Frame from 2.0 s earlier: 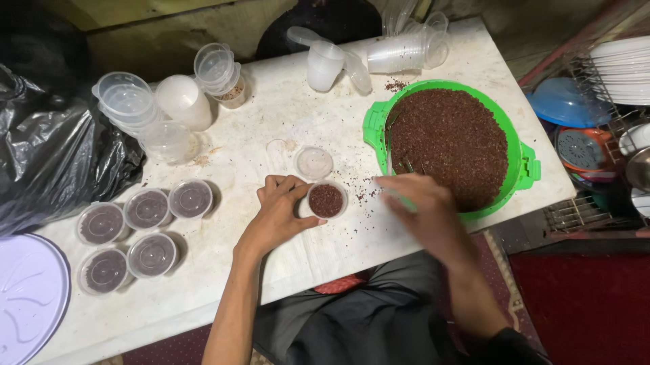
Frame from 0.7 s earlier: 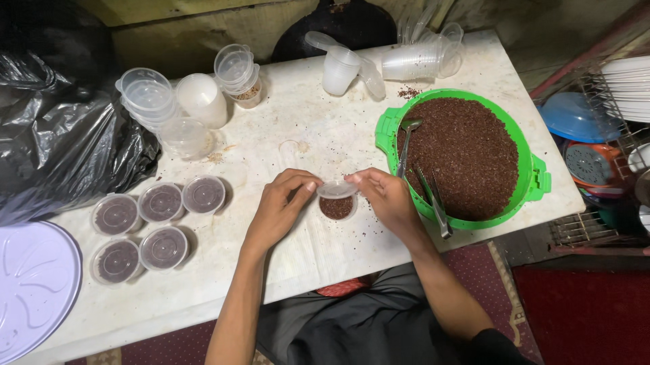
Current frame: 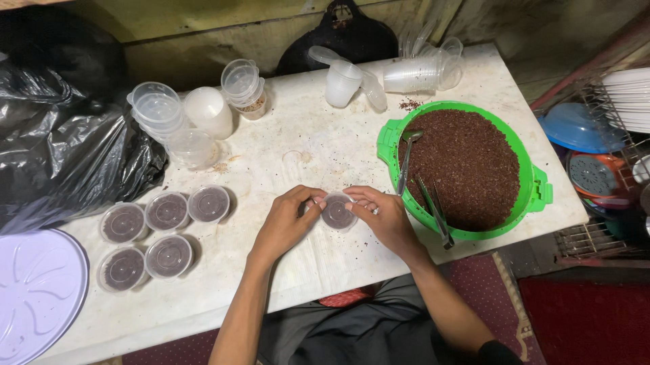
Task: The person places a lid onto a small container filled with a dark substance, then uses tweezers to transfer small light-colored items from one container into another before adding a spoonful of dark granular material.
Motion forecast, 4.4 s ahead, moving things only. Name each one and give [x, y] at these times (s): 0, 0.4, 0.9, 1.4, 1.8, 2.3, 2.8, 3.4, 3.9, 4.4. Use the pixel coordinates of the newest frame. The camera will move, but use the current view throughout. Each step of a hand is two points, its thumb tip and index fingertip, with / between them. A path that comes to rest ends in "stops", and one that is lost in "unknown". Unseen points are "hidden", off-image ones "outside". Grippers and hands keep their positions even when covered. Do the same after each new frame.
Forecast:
left hand: [323, 204]/[327, 196] [324, 202]/[330, 193] [327, 205]/[333, 193] [325, 203]/[331, 196] [325, 203]/[331, 196] [327, 205]/[332, 195] [327, 206]/[333, 197] [330, 218]/[328, 205] stops
right hand: [350, 204]/[345, 191] [344, 198]/[334, 189] [342, 199]/[329, 193] [347, 198]/[334, 192] [345, 201]/[336, 194] [347, 195]/[340, 190] [355, 207]/[343, 195] [354, 216]/[346, 194] [345, 223]/[344, 195] [341, 229]/[344, 193]

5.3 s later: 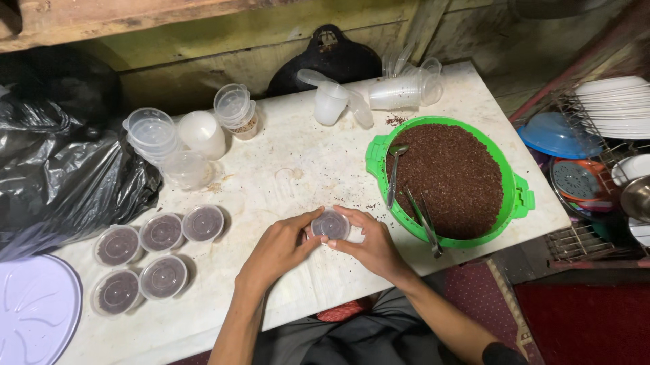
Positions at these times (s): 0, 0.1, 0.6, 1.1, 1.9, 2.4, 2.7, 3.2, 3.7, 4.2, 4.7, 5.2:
left hand: [324, 238]/[322, 211] [322, 235]/[321, 211] [333, 245]/[323, 212] [327, 242]/[320, 208] [318, 214]/[323, 218] [320, 211]/[318, 216] [317, 208]/[315, 214] [307, 206]/[308, 210] [308, 221]/[315, 214] [317, 243]/[313, 214] [331, 248]/[315, 214] [330, 246]/[315, 213]
right hand: [328, 245]/[333, 208] [330, 242]/[332, 208] [337, 239]/[335, 210] [339, 237]/[338, 206] [342, 211]/[335, 209] [330, 209]/[332, 213] [328, 208]/[323, 207] [333, 209]/[326, 206] [335, 213]/[324, 207] [335, 237]/[325, 207] stops

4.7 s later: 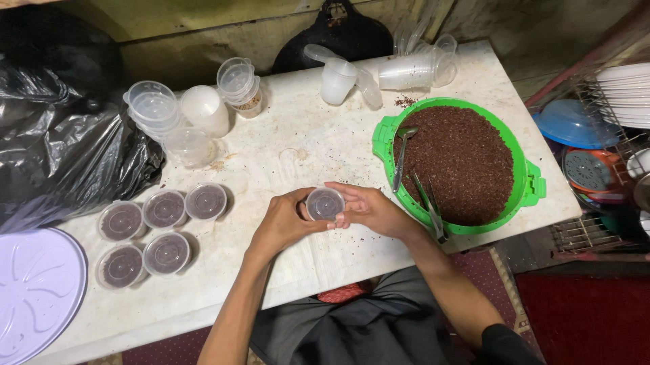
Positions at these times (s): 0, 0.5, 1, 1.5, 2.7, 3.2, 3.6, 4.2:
left hand: [334, 228]/[319, 195] [333, 227]/[319, 194] [314, 193]/[323, 193] [316, 188]/[320, 189] [317, 188]/[320, 191] [319, 188]/[321, 191] [311, 201]/[320, 196] [320, 228]/[319, 196]
right hand: [340, 219]/[330, 187] [341, 218]/[332, 191] [340, 197]/[331, 191] [331, 189]/[328, 189] [333, 192]/[331, 192] [332, 191]/[331, 192] [339, 196]/[331, 194] [343, 208]/[331, 189]

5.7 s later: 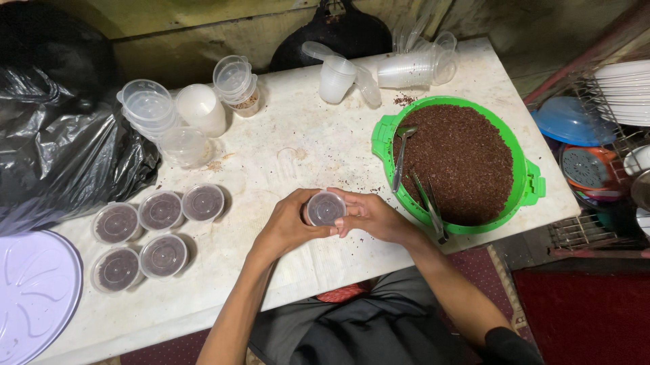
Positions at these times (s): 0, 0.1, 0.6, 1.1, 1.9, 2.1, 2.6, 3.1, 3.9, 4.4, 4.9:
clear lidded cup of dark granules: [325, 210] [326, 209] [326, 211] [325, 212] [321, 200] [315, 208] [273, 232] [231, 245] [208, 246] stops
left hand: [337, 235]/[325, 193] [337, 233]/[326, 194] [314, 206]/[322, 196] [318, 196]/[323, 198] [306, 217]/[303, 194] [302, 228]/[293, 205] [268, 256]/[252, 238] [227, 270]/[209, 255] [208, 271]/[186, 259] [208, 270]/[188, 260] [243, 285]/[232, 282]
right hand: [338, 226]/[328, 193] [341, 224]/[331, 195] [342, 201]/[330, 196] [331, 194]/[329, 199] [333, 221]/[334, 184] [324, 222]/[324, 190] [286, 249]/[280, 214] [248, 257]/[236, 229] [227, 259]/[216, 231] [228, 257]/[216, 229] [267, 229]/[261, 219]

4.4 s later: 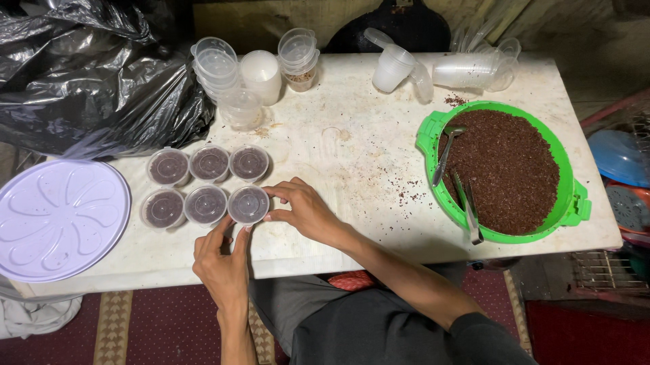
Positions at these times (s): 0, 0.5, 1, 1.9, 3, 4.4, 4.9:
clear lidded cup of light-colored bits: [300, 77] [300, 77] [300, 77] [315, 91] [351, 148] [364, 185] [369, 190]
left hand: [246, 227]/[229, 213] [275, 248]/[265, 242] [342, 201]/[345, 186] [314, 106]/[313, 104] [353, 154]/[343, 158] [371, 205]/[358, 160] [374, 211]/[364, 162]
right hand: [264, 219]/[257, 191] [305, 199]/[301, 189] [356, 195]/[353, 198] [365, 176]/[359, 171] [357, 174]/[371, 138] [375, 205]/[384, 172] [460, 207]/[477, 192]

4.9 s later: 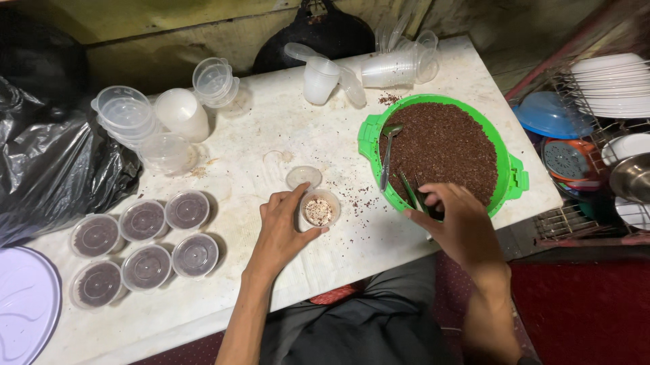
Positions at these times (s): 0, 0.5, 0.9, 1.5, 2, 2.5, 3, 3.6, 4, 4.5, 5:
clear lidded cup of light-colored bits: [319, 210] [323, 211] [325, 211] [326, 215] [327, 214] [330, 214] [327, 215] [336, 211] [347, 205] stops
metal tweezers: [415, 200] [428, 189] [427, 167] [438, 166] [442, 166] [430, 161] [439, 167] [444, 178] [445, 179] [451, 179] [389, 202]
left hand: [327, 232]/[307, 184] [330, 231]/[309, 184] [331, 233]/[311, 185] [330, 238]/[312, 186] [332, 238]/[312, 187] [333, 238]/[315, 188] [330, 239]/[313, 187] [336, 233]/[325, 184] [350, 226]/[334, 179] [345, 222]/[326, 176] [346, 224]/[331, 178]
right hand: [407, 210]/[421, 191] [434, 197]/[448, 180] [422, 167]/[431, 162] [426, 166]/[429, 158] [431, 170]/[437, 159] [419, 165]/[425, 153] [425, 166]/[429, 159] [433, 176]/[435, 172] [434, 177]/[438, 172] [443, 177]/[446, 172] [377, 205]/[379, 201]

